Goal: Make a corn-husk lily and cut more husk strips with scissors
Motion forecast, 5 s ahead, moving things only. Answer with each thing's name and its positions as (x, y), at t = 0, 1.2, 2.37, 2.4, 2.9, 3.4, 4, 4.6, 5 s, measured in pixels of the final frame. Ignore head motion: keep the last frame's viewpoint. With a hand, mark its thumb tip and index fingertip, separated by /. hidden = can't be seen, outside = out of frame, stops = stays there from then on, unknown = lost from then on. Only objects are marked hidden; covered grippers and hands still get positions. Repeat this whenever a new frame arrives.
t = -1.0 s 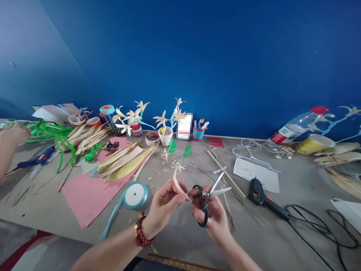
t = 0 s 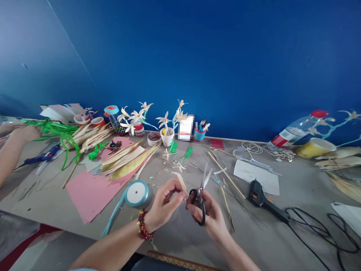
black-handled scissors: (200, 194) (185, 203) (186, 203) (186, 203) (186, 203) (185, 203) (194, 198) (202, 200) (208, 227)
long corn-husk strip: (180, 179) (170, 174) (171, 173) (171, 173) (171, 172) (172, 173) (172, 176) (175, 175) (176, 177)
left hand: (185, 191)/(185, 199) (177, 183)/(174, 190) (177, 182)/(176, 186) (177, 182)/(176, 186) (177, 183)/(176, 187) (178, 182)/(175, 188) (179, 184)/(174, 191) (182, 187)/(176, 194) (181, 187)/(175, 195)
right hand: (186, 207)/(192, 202) (177, 212)/(189, 215) (181, 215)/(187, 215) (182, 215)/(187, 215) (183, 215)/(187, 215) (183, 214)/(188, 215) (185, 207)/(187, 205) (198, 211)/(196, 211) (212, 245)/(223, 247)

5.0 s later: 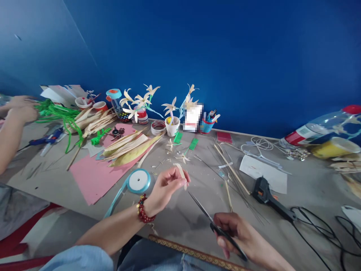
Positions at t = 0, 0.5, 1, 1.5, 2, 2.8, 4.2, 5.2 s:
black-handled scissors: (211, 221) (204, 215) (205, 215) (215, 221) (207, 206) (198, 202) (200, 204) (205, 209)
long corn-husk strip: (180, 169) (179, 168) (179, 168) (179, 167) (187, 170) (188, 172) (191, 171) (210, 185)
left hand: (186, 180)/(179, 187) (184, 179)/(179, 187) (185, 180)/(183, 188) (185, 179)/(182, 186) (191, 187)/(188, 191) (191, 188)/(189, 192) (193, 188)/(190, 194) (187, 184)/(186, 185)
right hand: (215, 240)/(225, 241) (203, 228)/(218, 231) (203, 227)/(219, 229) (213, 236)/(228, 233) (211, 221)/(209, 220) (197, 214)/(199, 214) (200, 215)/(202, 218) (203, 222)/(209, 226)

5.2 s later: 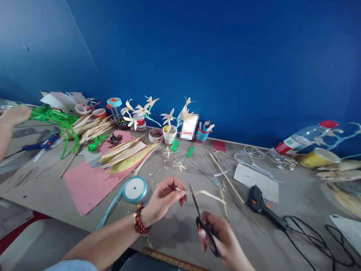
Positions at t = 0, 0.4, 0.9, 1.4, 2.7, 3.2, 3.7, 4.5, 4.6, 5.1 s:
black-handled scissors: (200, 218) (197, 217) (197, 216) (198, 216) (200, 219) (212, 191) (205, 188) (214, 191) (216, 193) (220, 191)
long corn-husk strip: (205, 193) (195, 196) (194, 197) (194, 198) (200, 207) stops
small corn-husk petal: hidden hidden hidden hidden (184, 188) (192, 199) (192, 198) (194, 196) (195, 196) (195, 191)
left hand: (183, 191)/(182, 193) (184, 189)/(178, 191) (184, 191)/(179, 192) (185, 191)/(181, 193) (185, 190)/(181, 191) (192, 198)/(186, 199) (194, 198)/(191, 200) (188, 191)/(186, 194) (189, 192)/(184, 195) (184, 185)/(181, 189)
right hand: (199, 230)/(205, 235) (195, 233)/(200, 234) (196, 231)/(202, 232) (199, 230)/(204, 232) (194, 233)/(209, 235) (198, 199)/(200, 195) (193, 199)/(197, 194) (197, 200)/(202, 193) (198, 200)/(204, 195) (200, 196)/(204, 193)

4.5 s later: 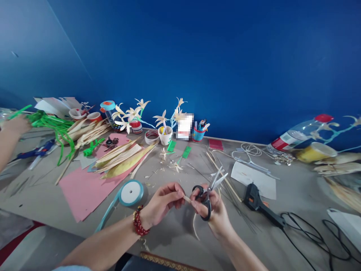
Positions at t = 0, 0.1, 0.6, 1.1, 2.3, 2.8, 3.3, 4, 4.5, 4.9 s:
black-handled scissors: (208, 193) (211, 194) (215, 192) (207, 175) (198, 191) (216, 185) (201, 190) (191, 218) (184, 215) (183, 208)
long corn-husk strip: (195, 217) (195, 217) (195, 217) (195, 217) (190, 200) (195, 181) (193, 178) (167, 164) (154, 164) (157, 164)
small corn-husk petal: (187, 199) (187, 200) (188, 195) (196, 173) (187, 171) stops
left hand: (183, 193)/(180, 197) (183, 194)/(179, 197) (179, 187)/(176, 191) (189, 205)/(190, 212) (181, 191)/(181, 196) (188, 199)/(187, 206) (188, 199)/(185, 201) (175, 183)/(173, 190) (169, 179)/(172, 181) (174, 183)/(177, 183)
right hand: (191, 202)/(197, 195) (192, 202)/(198, 196) (195, 198)/(199, 195) (200, 176)/(204, 178) (189, 195)/(195, 195) (196, 189)/(197, 188) (187, 192)/(197, 193) (187, 223)/(191, 226) (176, 220)/(184, 224) (177, 213)/(184, 220)

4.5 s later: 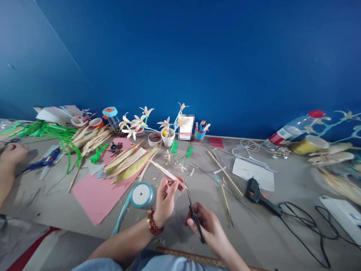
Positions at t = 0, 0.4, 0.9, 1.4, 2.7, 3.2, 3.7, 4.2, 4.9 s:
black-handled scissors: (193, 212) (192, 207) (191, 205) (195, 209) (205, 199) (199, 196) (196, 202) (194, 203) (196, 206)
long corn-husk strip: (168, 174) (171, 174) (170, 173) (172, 172) (179, 207) (188, 230) (188, 220) stops
left hand: (177, 182)/(180, 182) (182, 185)/(185, 184) (182, 184)/(184, 184) (182, 185)/(184, 189) (187, 187)/(190, 196) (196, 206)/(192, 208) (185, 189)/(185, 191) stops
right hand: (186, 217)/(193, 220) (187, 211)/(193, 217) (187, 209)/(194, 217) (190, 213)/(201, 221) (197, 210)/(200, 205) (199, 207)/(201, 202) (191, 212)/(199, 214) (190, 212)/(196, 216) (192, 211)/(201, 217)

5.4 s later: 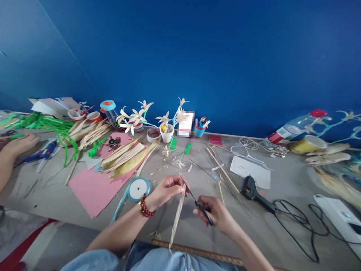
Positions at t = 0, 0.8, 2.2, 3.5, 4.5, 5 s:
black-handled scissors: (197, 202) (211, 177) (190, 202) stops
long corn-husk strip: (178, 215) (183, 177) (178, 166) (179, 165) (182, 166) (182, 166)
left hand: (186, 188)/(181, 191) (192, 192)/(190, 187) (181, 180)/(182, 185) (183, 180)/(181, 186) (187, 183)/(185, 189) (186, 183)/(185, 189)
right hand: (191, 211)/(204, 215) (198, 180)/(201, 180) (185, 207)/(190, 212) (186, 208)/(194, 215) (189, 207)/(195, 213) (189, 208)/(196, 214)

